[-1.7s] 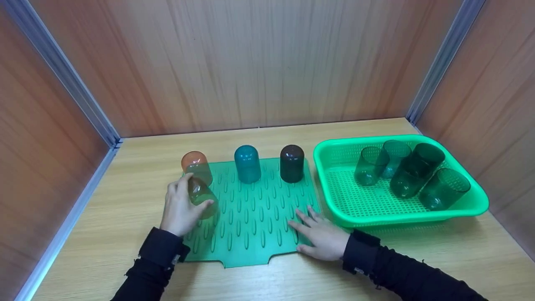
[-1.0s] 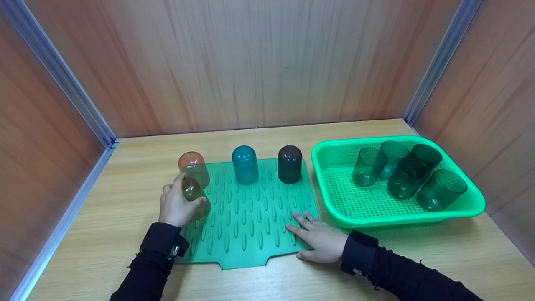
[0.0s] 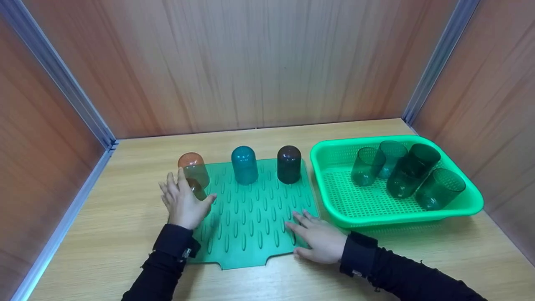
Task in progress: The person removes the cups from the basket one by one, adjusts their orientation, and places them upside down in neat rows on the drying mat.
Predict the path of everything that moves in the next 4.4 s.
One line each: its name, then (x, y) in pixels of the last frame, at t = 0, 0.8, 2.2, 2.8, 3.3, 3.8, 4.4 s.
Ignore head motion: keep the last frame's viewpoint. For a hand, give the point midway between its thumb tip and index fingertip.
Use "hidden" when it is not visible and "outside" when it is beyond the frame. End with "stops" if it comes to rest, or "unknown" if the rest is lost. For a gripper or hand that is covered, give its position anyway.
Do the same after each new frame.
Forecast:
clear pinkish cup: (365, 167) (365, 167) (364, 168) (358, 169) (345, 156) (320, 163) (302, 182)
left hand: (194, 181) (272, 190) (328, 194) (328, 193) (329, 193) (325, 194) (290, 176)
right hand: (285, 236) (309, 194) (353, 165) (351, 169) (339, 162) (321, 167) (309, 184)

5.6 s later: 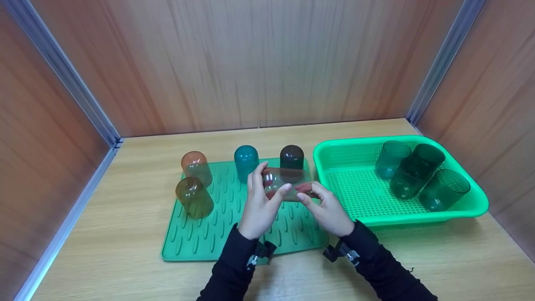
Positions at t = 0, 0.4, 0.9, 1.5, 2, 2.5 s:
clear pinkish cup: (287, 184) (268, 185) (256, 190) (252, 190) (252, 189) hidden
left hand: (274, 172) (262, 173) (255, 178) (252, 179) (253, 176) (263, 166)
right hand: (292, 195) (286, 216) (289, 232) unknown

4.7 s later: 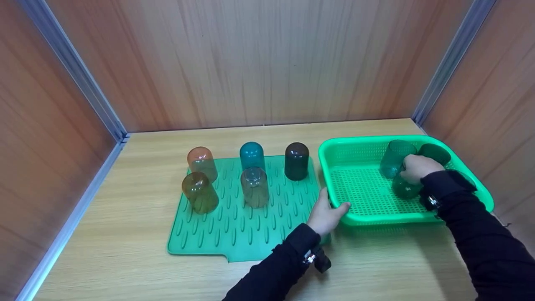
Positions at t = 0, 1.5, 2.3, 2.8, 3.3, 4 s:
brown translucent cup: (410, 181) (339, 153) (326, 164) (310, 172) (304, 174) (285, 168)
left hand: (339, 193) (329, 197) (291, 166) (292, 166) (292, 166) (276, 161)
right hand: (402, 174) (349, 154) (335, 164) (320, 172) (315, 175) (297, 205)

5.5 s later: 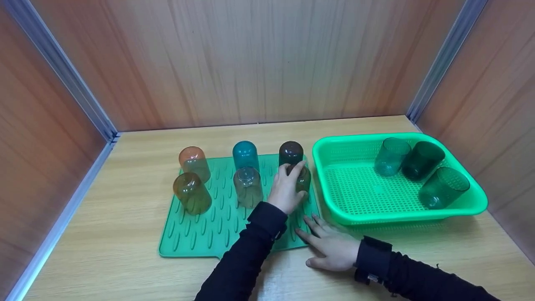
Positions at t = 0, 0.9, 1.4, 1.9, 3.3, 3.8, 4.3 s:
blue translucent cup: (391, 157) (391, 157) (391, 157) hidden (391, 155) (368, 148) hidden
left hand: (301, 176) (297, 162) (319, 172) (327, 190) (333, 195) (333, 195) unknown
right hand: (297, 246) (299, 229) (341, 177) (361, 143) (380, 157) (362, 144) unknown

